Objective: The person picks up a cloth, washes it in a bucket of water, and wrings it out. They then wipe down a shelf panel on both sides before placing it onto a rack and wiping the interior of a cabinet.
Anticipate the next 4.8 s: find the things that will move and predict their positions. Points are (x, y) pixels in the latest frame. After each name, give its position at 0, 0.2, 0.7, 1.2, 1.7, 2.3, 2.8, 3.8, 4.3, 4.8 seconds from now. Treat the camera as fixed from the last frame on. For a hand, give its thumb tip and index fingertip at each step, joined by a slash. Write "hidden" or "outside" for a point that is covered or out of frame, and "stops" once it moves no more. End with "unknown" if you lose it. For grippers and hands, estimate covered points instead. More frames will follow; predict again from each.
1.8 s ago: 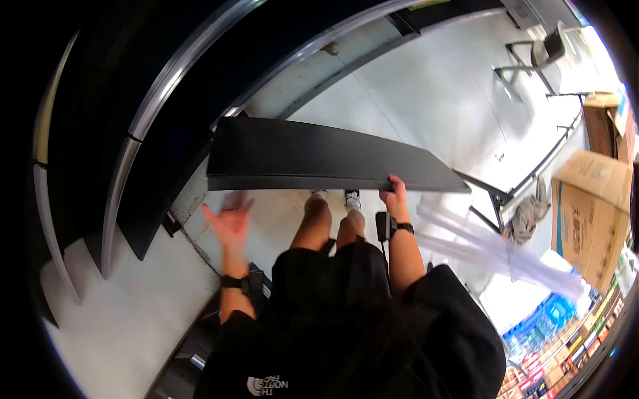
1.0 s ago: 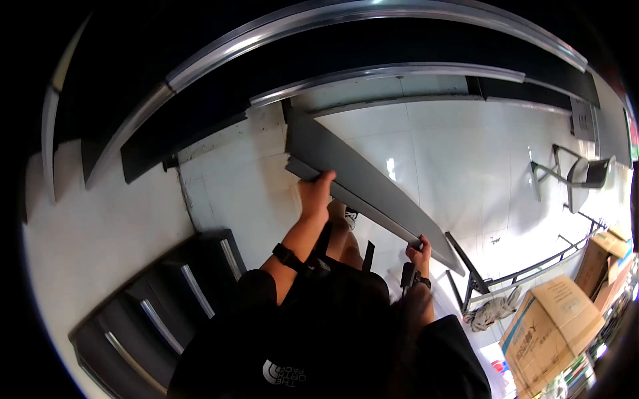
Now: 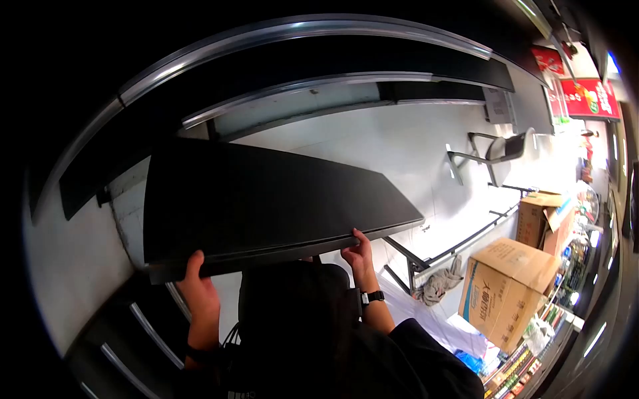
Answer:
black metal shelf panel: (280, 204) (287, 208) (270, 180) (259, 109) (265, 101) (278, 84) (279, 71) (257, 93) stops
purple cloth: hidden hidden hidden hidden hidden hidden hidden (153, 121) (195, 87) (192, 134)
left hand: (198, 251)/(186, 239) (190, 264)/(183, 248) (162, 249)/(166, 235) (169, 179)/(169, 179) (192, 146)/(193, 147) (204, 132)/(205, 135) (212, 133)/(214, 135) (217, 132)/(221, 138) (215, 133)/(220, 140) (214, 135)/(216, 141)
right hand: (350, 232)/(353, 234) (364, 224)/(366, 224) (361, 195)/(366, 188) (343, 114)/(345, 106) (349, 96)/(346, 91) (338, 95)/(334, 96) (331, 92)/(328, 95) (142, 127)/(134, 116) (177, 82)/(173, 78) (185, 125)/(174, 119)

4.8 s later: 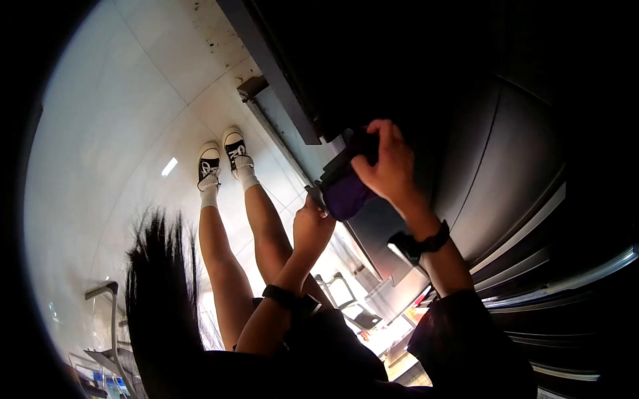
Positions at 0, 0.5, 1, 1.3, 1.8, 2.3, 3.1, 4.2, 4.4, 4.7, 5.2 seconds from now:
black metal shelf panel: (384, 227) (380, 209) (370, 214) (393, 202) (387, 204) (367, 182) (408, 268) stops
purple cloth: (349, 185) (432, 98) (376, 155) (328, 193) (316, 198) (371, 237) (339, 261) (361, 305) (384, 292) (390, 270) (388, 272)
left hand: (338, 205)/(322, 197) (340, 204)/(323, 199) (335, 209)/(319, 202) (331, 218)/(316, 203) (326, 213)/(315, 193) (328, 200)/(316, 187) (279, 234)/(276, 230) (368, 297)/(362, 290) (388, 282)/(386, 277) (398, 267)/(400, 262) (397, 262)/(398, 261)
right hand: (359, 150)/(371, 121) (430, 75)/(443, 67) (378, 134)/(394, 116) (330, 205)/(334, 183) (311, 224)/(314, 198) (392, 236)/(402, 229) (347, 274)/(350, 271) (363, 313)/(369, 307) (385, 301)/(393, 296) (383, 278)/(386, 275) (381, 279)/(384, 275)

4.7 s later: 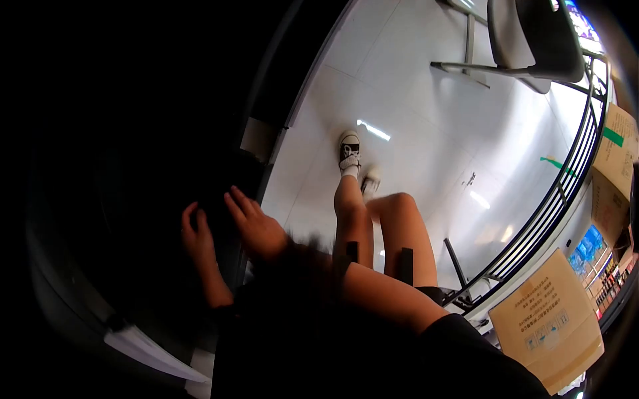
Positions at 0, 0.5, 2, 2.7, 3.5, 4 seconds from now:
black metal shelf panel: (190, 274) (190, 274) (174, 231) (195, 220) (195, 220) (217, 238)
purple cloth: (222, 199) (229, 201) (242, 170) (177, 147) (226, 162) (220, 163)
left hand: (201, 212)/(194, 199) (201, 215)/(198, 199) (214, 152)/(219, 133) (146, 117)/(145, 107) (208, 142)/(207, 130) (182, 135)/(181, 122)
right hand: (246, 219)/(239, 190) (256, 189)/(246, 176) (289, 205)/(302, 193) (205, 172)/(199, 161) (252, 193)/(251, 189) (253, 208)/(267, 188)

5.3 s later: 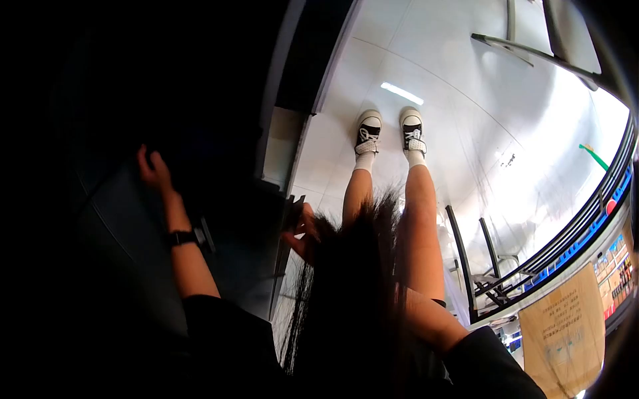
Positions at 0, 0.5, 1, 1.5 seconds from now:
black metal shelf panel: (235, 254) (240, 254) (161, 216) (161, 216)
purple cloth: (185, 165) (223, 183) (294, 266) (440, 247)
left hand: (152, 156)/(146, 146) (176, 225)/(183, 200) (241, 337)/(272, 307) (434, 275)/(436, 271)
right hand: (283, 231)/(291, 214) (283, 225)/(288, 207) (341, 203)/(333, 194) (447, 236)/(435, 231)

